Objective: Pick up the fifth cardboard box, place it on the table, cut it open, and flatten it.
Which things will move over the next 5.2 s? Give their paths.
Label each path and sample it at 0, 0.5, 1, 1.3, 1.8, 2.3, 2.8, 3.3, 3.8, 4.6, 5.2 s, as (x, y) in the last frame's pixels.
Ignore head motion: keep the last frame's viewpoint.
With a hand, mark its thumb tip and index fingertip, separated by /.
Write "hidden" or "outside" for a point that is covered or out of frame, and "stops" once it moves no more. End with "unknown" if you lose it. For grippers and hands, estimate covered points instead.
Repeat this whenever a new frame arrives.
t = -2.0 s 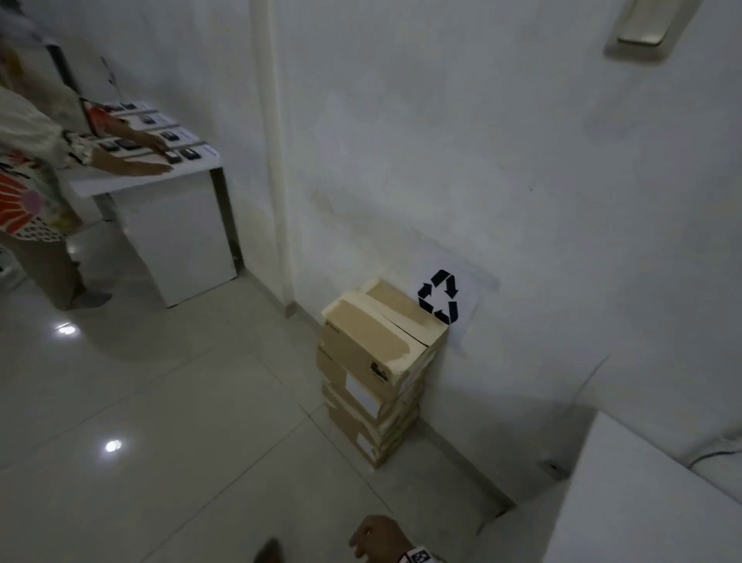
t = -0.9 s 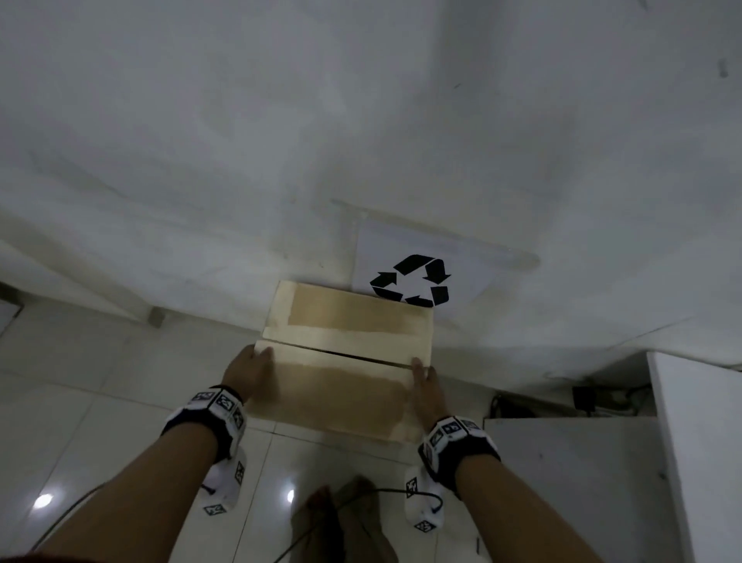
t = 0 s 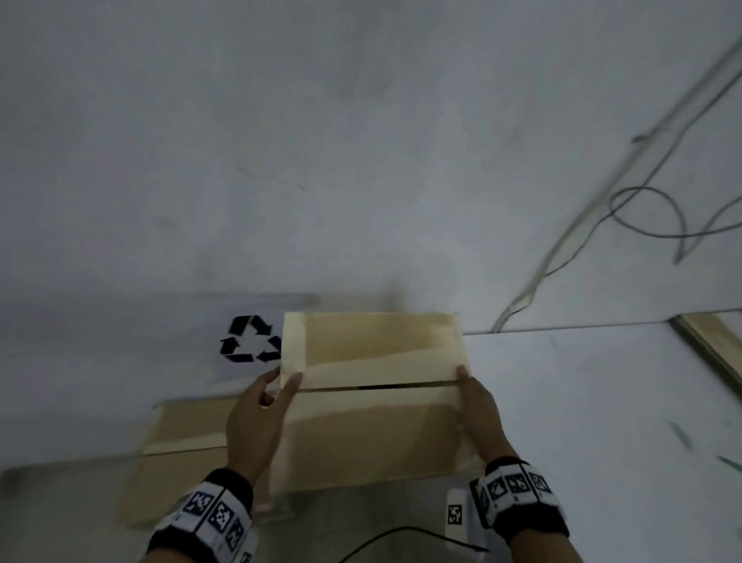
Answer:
brown PICO cardboard box: (373, 397) (586, 369) (675, 372) (646, 405) (621, 424) (648, 427) (643, 432) (633, 433) (631, 432) (655, 429) (653, 430)
green box cutter: (730, 463) (730, 463) (730, 463) (730, 463) (740, 477) (694, 451) (619, 352) (578, 356) (596, 378) (628, 412) (681, 443)
left hand: (295, 376)/(287, 369) (505, 372)/(495, 342) (629, 365)/(606, 360) (578, 401)/(569, 390) (579, 393)/(538, 392) (622, 397)/(602, 370) (640, 399)/(612, 378) (618, 397)/(602, 383) (617, 396)/(602, 382) (678, 433)/(642, 404) (688, 443)/(653, 418)
right hand: (463, 366)/(446, 384) (694, 407)/(672, 396) outside outside (738, 471)/(725, 460) (734, 462)/(728, 456) (662, 361)/(666, 369) (612, 366)/(606, 367) (610, 371)/(607, 380) (682, 423)/(684, 436) outside/(741, 473)

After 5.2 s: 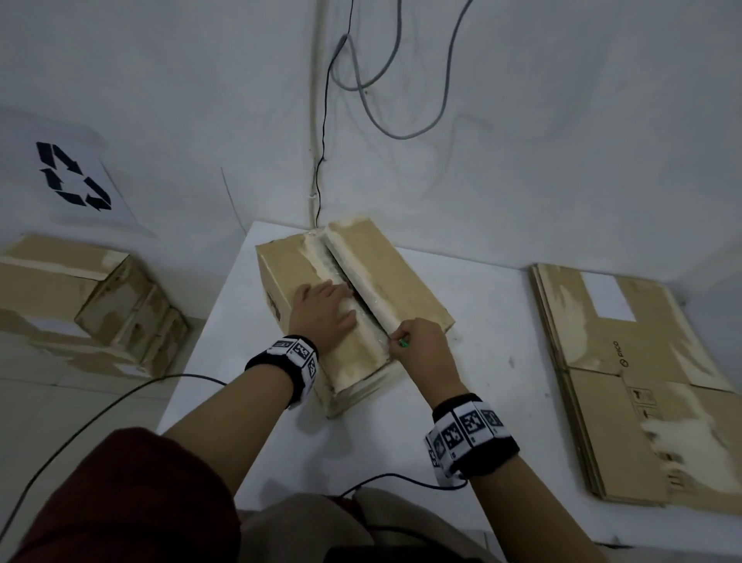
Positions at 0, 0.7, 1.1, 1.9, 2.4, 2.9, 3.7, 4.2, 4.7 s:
green box cutter: (403, 341) (423, 333) (432, 333) (434, 333) (435, 339) (427, 358) (427, 363) (404, 368) (410, 366)
left hand: (355, 313)/(351, 294) (384, 365)/(389, 320) (383, 368)/(392, 322) (386, 359)/(395, 317) (396, 359)/(397, 322) (398, 355)/(398, 316) (386, 327)/(368, 309) (380, 331)/(358, 316) (385, 331)/(355, 315)
right hand: (398, 346)/(392, 349) (409, 330)/(404, 331) (415, 335)/(411, 335) (418, 332)/(415, 333) (421, 333)/(417, 332) (411, 346)/(409, 349) (414, 341)/(405, 345) (390, 357)/(389, 361) (403, 353)/(400, 356)

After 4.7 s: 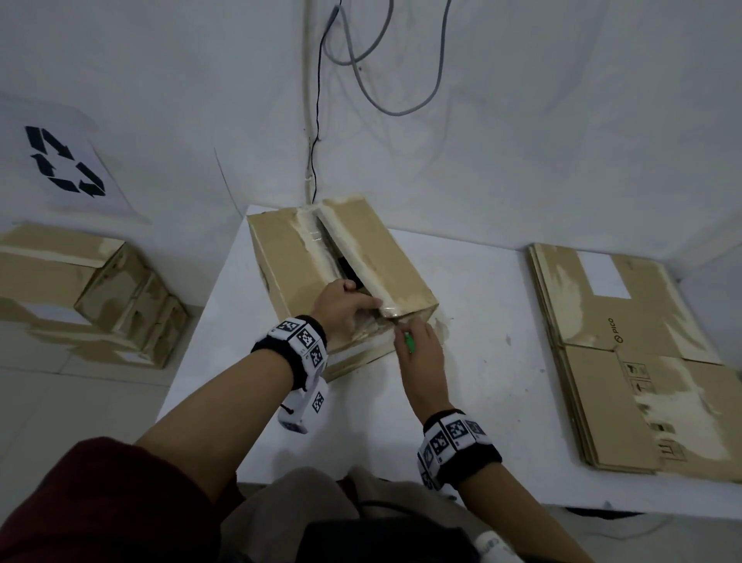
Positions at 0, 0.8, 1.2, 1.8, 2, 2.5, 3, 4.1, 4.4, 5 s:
brown PICO cardboard box: (340, 281) (354, 304) (322, 308) (325, 309) (324, 307) (334, 296) (334, 293) (339, 294) stops
green box cutter: (408, 340) (455, 293) (436, 301) (429, 291) (430, 293) (440, 297) (451, 307) (452, 280) (448, 274) (447, 256)
left hand: (383, 307)/(353, 293) (322, 288)/(326, 280) (397, 333)/(381, 302) (400, 341)/(390, 301) (400, 339)/(393, 301) (400, 336)/(401, 300) (398, 325)/(399, 290) (397, 340)/(392, 321) (417, 293)/(407, 296) unknown
right hand: (401, 329)/(398, 332) (449, 289)/(449, 289) (426, 298)/(428, 302) (412, 305)/(407, 303) (416, 306)/(409, 304) (424, 306)/(420, 304) (436, 312)/(432, 309) (434, 277)/(431, 278) (427, 271)/(433, 273) (427, 263)/(430, 265)

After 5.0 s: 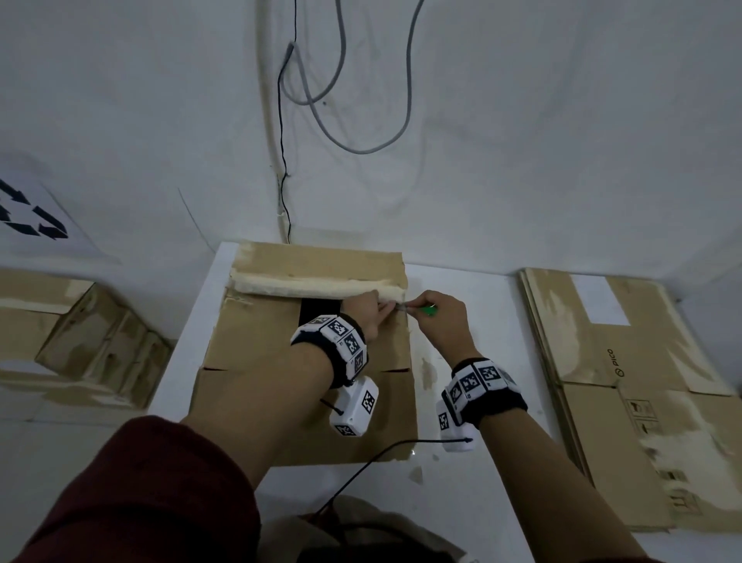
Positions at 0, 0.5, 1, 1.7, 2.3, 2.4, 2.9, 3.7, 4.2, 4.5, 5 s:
brown PICO cardboard box: (312, 347) (311, 342) (309, 343) (306, 344) (306, 341) (305, 340) (315, 329) (312, 319) (311, 329) (304, 353) (311, 350)
green box cutter: (424, 309) (420, 306) (416, 294) (412, 294) (418, 318) (429, 340) (430, 363) (430, 400) (430, 400) (430, 400) hidden
right hand: (407, 308)/(410, 310) (407, 300)/(406, 302) (421, 289)/(421, 298) (414, 289)/(414, 296) (419, 312)/(418, 321) (425, 343)/(425, 350) (405, 276)/(405, 270) (324, 293)/(373, 249) (444, 298)/(461, 272) (383, 340)/(394, 319) (336, 413)/(358, 381)

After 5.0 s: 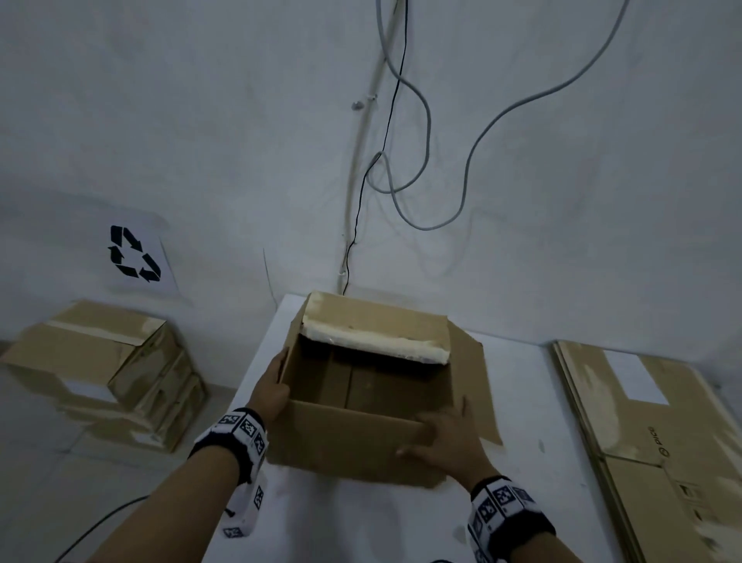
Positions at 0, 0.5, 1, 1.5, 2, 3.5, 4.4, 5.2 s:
brown PICO cardboard box: (371, 389) (348, 377) (370, 362) (379, 362) (382, 362) (375, 359) (354, 346) (344, 350)
left hand: (287, 384)/(290, 348) (251, 362)/(246, 388) (313, 364)/(320, 375) (398, 331)/(356, 309) (369, 334)/(335, 327) (375, 353)/(341, 312) (320, 325)/(298, 332) (301, 347)/(295, 347)
right hand: (394, 447)/(410, 424) (388, 360)/(403, 360) (413, 336)/(423, 348) (420, 344)/(424, 360) (414, 348)/(424, 349) (413, 352)/(432, 332) (405, 354)/(413, 338) (384, 368)/(400, 351)

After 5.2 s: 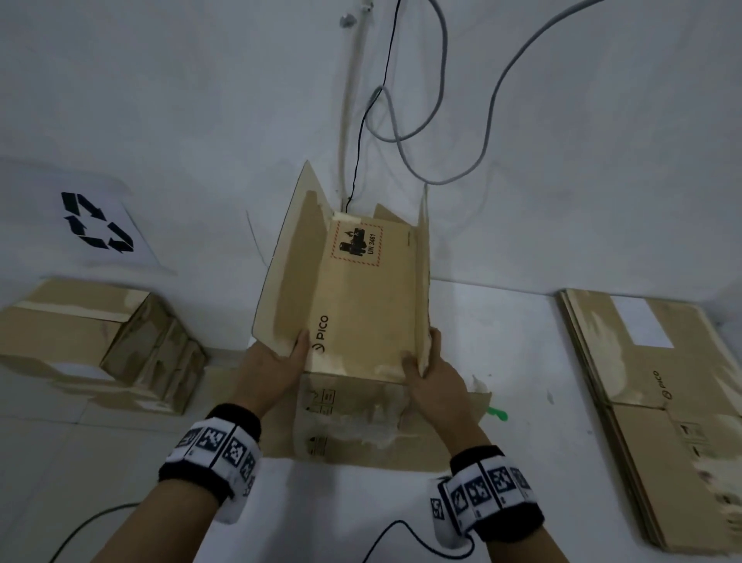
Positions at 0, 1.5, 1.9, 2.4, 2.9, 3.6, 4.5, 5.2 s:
brown PICO cardboard box: (354, 331) (342, 415) (340, 420) (335, 418) (362, 411) (358, 402) (357, 387) (360, 387)
left hand: (306, 333)/(298, 330) (380, 370)/(325, 332) (351, 375)/(331, 356) (329, 382)/(327, 369) (363, 345)/(352, 344) (358, 410)/(345, 384) (350, 457)/(340, 421) (346, 392)/(338, 367)
right hand: (400, 349)/(414, 327) (389, 398)/(391, 387) (402, 336)/(381, 363) (385, 330)/(375, 363) (439, 335)/(445, 339) (388, 417)/(391, 386) (387, 439)/(390, 404) (377, 377)/(385, 353)

